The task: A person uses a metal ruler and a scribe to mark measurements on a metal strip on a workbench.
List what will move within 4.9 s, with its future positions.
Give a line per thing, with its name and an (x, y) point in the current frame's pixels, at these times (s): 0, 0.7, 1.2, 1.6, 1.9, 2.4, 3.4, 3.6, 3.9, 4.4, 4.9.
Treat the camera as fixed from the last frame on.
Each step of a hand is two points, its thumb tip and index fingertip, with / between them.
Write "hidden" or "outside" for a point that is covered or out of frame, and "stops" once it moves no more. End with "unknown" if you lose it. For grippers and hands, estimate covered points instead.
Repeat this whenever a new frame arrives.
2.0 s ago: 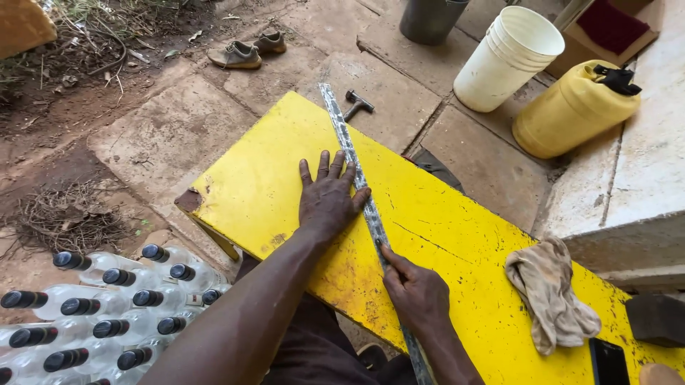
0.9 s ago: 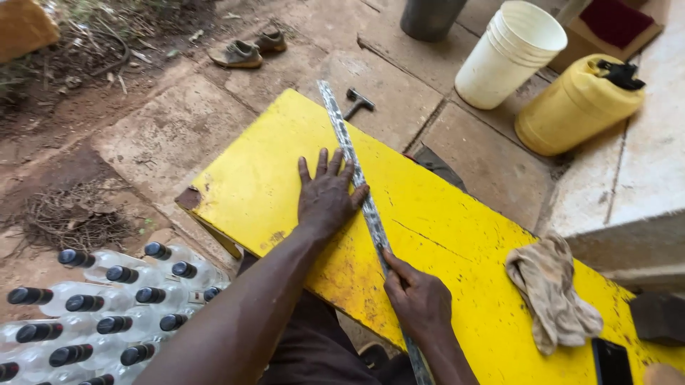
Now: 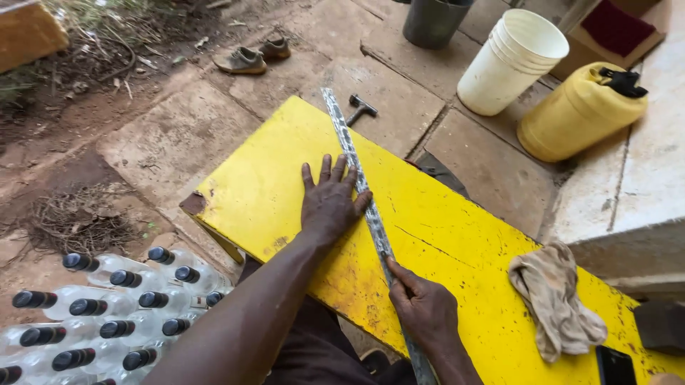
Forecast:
right hand: (394, 274)/(391, 253) (402, 280)/(397, 258) (402, 285)/(398, 263) (400, 291)/(396, 269) (397, 289)/(392, 267) (390, 275)/(385, 254) (393, 273)/(390, 252) (392, 271)/(391, 251) (391, 276)/(390, 255) (398, 286)/(387, 265) (399, 271)/(391, 249)

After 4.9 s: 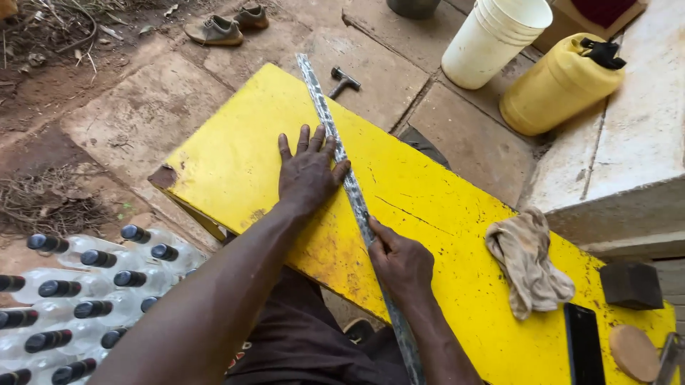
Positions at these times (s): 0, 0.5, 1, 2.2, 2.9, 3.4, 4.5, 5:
left hand: (357, 161)/(339, 142) (360, 165)/(339, 142) (373, 196)/(349, 147) (372, 195)/(348, 149) stops
right hand: (385, 246)/(377, 224) (387, 237)/(378, 213) (390, 273)/(386, 249) (390, 280)/(386, 258) (387, 267)/(382, 246) (385, 270)/(380, 250) (394, 305)/(391, 281) (393, 297)/(388, 275)

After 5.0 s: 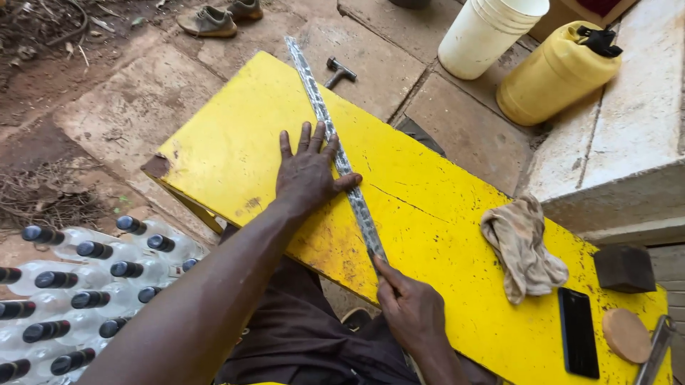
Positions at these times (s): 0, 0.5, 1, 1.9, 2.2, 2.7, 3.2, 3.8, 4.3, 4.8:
long mottled metal strip: (346, 175) (342, 173) (341, 174) (343, 169) (338, 170) (338, 171) (340, 156) (339, 156) (338, 156) (335, 150)
left hand: (361, 176)/(336, 133) (359, 175)/(335, 132) (360, 175)/(336, 132) (355, 169)/(333, 133) (356, 169)/(334, 133) (352, 161)/(332, 129) (374, 199)/(346, 143) (375, 218)/(345, 142) stops
right hand: (382, 282)/(376, 262) (395, 295)/(389, 269) (386, 272)/(380, 248) (379, 258)/(373, 235) (380, 262)/(373, 238) (393, 275)/(385, 254) (393, 282)/(390, 256) (394, 300)/(390, 274) (392, 293)/(390, 268) (391, 291)/(388, 265)

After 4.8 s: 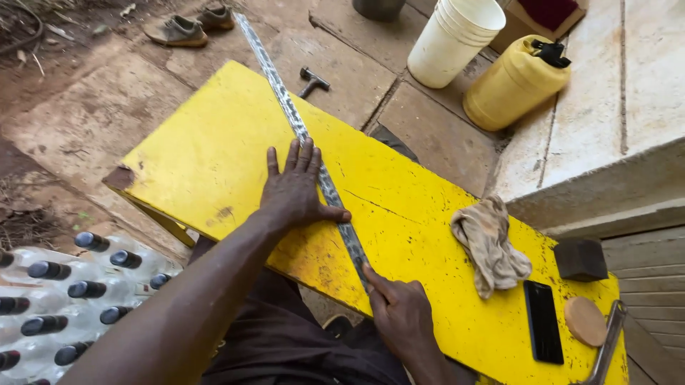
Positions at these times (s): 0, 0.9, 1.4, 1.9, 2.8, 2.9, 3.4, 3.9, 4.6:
long mottled metal strip: (312, 158) (315, 159) (315, 157) (320, 159) (319, 158) (313, 153) (322, 161) (313, 158) (261, 169)
small dark hacksaw blade scribe: hidden (402, 335) hidden hidden hidden hidden hidden (379, 296) (421, 315)
left hand: (355, 222)/(323, 149) (354, 218)/(321, 148) (355, 215)/(322, 148) (355, 216)/(321, 148) (353, 213)/(321, 147) (354, 214)/(321, 147) (355, 211)/(324, 147) (353, 211)/(321, 147) (353, 230)/(329, 209)
right hand: (374, 295)/(370, 270) (379, 298)/(372, 272) (380, 295)/(372, 271) (375, 288)/(373, 265) (379, 263)/(365, 245) (372, 257)/(361, 241) (373, 274)/(364, 252) (376, 298)/(371, 273) (430, 310)/(428, 288)

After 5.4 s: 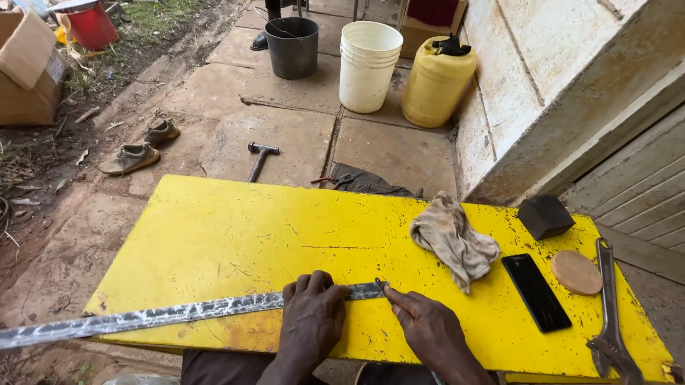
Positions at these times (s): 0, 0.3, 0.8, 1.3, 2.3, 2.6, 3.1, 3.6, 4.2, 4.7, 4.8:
small dark hacksaw blade scribe: (394, 302) (394, 304) (391, 313) (381, 307) (387, 309) (386, 309) (380, 304) (390, 318) (386, 311) (389, 321) (377, 311)
left hand: (347, 297)/(347, 288) (346, 314)/(348, 297) (362, 363)/(352, 307) stops
right hand: (392, 303)/(385, 284) (397, 308)/(384, 290) (398, 331)/(389, 304) (395, 327)/(382, 302) (397, 327)/(385, 302) (398, 328)/(386, 305) (393, 324)/(383, 302) (394, 328)/(384, 309) (391, 326)/(381, 306) (394, 331)/(380, 310) (387, 325)/(373, 305)

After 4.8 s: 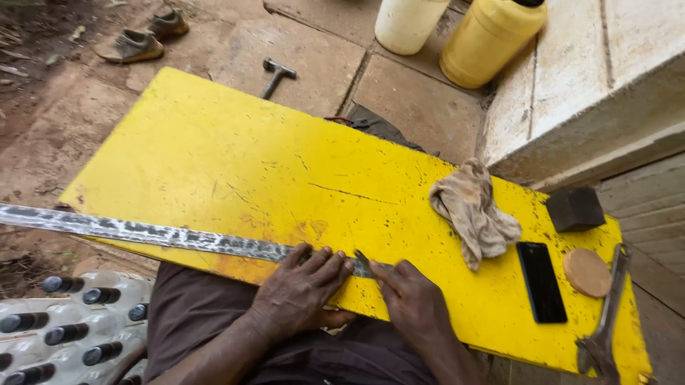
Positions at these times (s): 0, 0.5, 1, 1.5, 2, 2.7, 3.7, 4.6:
long mottled metal strip: (186, 238) (178, 239) (184, 240) (182, 248) (182, 250) (178, 248) (178, 275) (178, 254)
small dark hacksaw blade scribe: (374, 271) (385, 279) (376, 279) (375, 279) (381, 277) (358, 255) (391, 271) (389, 280)
left hand: (353, 316)/(347, 262) (352, 319)/(347, 264) (352, 318)/(347, 264) (354, 319)/(344, 263) (355, 318)/(345, 263) (354, 320)/(345, 263) (353, 319)/(344, 261) (339, 287)/(362, 279)
right hand: (380, 286)/(370, 263) (389, 291)/(381, 268) (382, 295)/(374, 271) (383, 294)/(375, 271) (381, 284)/(370, 263) (372, 272)/(361, 252) (399, 282)/(390, 263) (394, 293)/(389, 274)

